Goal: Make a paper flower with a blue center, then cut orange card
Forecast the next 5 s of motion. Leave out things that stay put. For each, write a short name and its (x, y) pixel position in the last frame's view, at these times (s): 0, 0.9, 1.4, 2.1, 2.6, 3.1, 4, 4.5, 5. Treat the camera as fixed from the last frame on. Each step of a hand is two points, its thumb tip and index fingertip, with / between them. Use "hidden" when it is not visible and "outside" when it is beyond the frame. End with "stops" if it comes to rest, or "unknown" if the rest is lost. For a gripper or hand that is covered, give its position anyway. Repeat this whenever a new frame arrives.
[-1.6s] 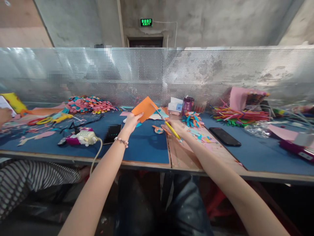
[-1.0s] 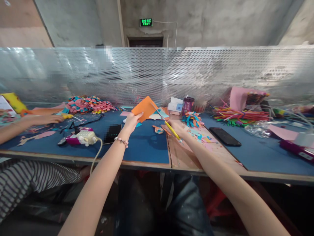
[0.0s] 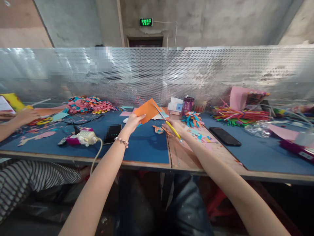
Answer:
orange card: (147, 111) (149, 111) (149, 111) (148, 112) (144, 110) stops

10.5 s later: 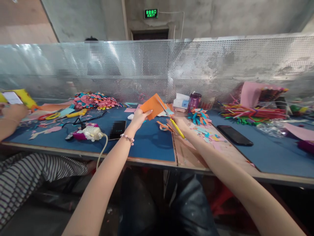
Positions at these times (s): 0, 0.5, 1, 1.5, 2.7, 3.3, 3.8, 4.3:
orange card: (152, 107) (152, 106) (152, 107) (153, 108) (154, 110) (145, 112) (147, 111) (151, 114)
scissors with yellow and red handles: (172, 121) (172, 120) (173, 120) (173, 120) (173, 119) (178, 123) (181, 125) (186, 125)
left hand: (153, 111)/(151, 106) (154, 111)/(152, 107) (153, 111)/(152, 107) (152, 110)/(152, 108) (155, 112)/(154, 109) (145, 112)/(144, 109) (147, 112)/(147, 109) (149, 115)/(149, 112)

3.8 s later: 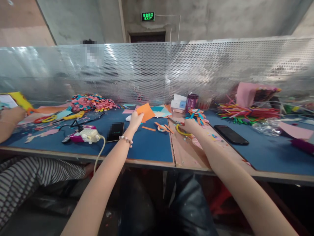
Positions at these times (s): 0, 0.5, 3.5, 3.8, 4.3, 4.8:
left hand: (145, 114)/(145, 111) (147, 116)/(147, 114) (139, 112)/(138, 109) (140, 112)/(139, 110) (141, 113)/(141, 112) (141, 113)/(141, 111)
right hand: (180, 126)/(183, 127) (166, 131)/(168, 128) (154, 123)/(155, 122) unknown

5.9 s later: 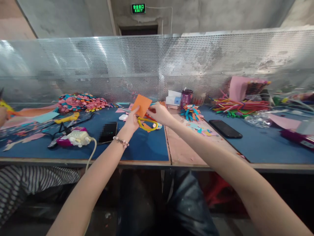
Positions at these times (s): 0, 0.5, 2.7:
orange card: (141, 106) (134, 103) (131, 106)
scissors with yellow and red handles: (145, 121) (141, 115) (136, 117)
pile of colored paper scraps: (199, 129) (199, 129) (188, 131)
left hand: (140, 106)/(143, 105) (133, 104)/(135, 102) (129, 106)/(129, 105)
right hand: (148, 112)/(147, 114) (187, 142)/(183, 143) (177, 121)/(173, 120)

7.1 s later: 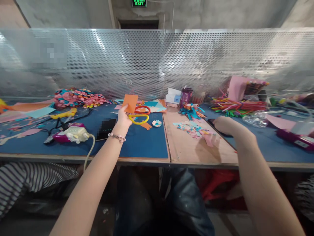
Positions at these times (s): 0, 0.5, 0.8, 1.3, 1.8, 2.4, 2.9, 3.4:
orange card: (130, 104) (130, 104) (131, 103) (132, 101) (145, 105) (138, 101) stops
scissors with yellow and red handles: (138, 115) (138, 115) (139, 115) (139, 114) (141, 116) (159, 110) (157, 113) (153, 116)
left hand: (129, 104)/(129, 103) (128, 104)/(129, 104) (129, 104)/(129, 104) (130, 102)/(131, 100) (142, 104)/(144, 99) (135, 100)/(138, 98) (134, 99)/(137, 98) (133, 98)/(135, 95)

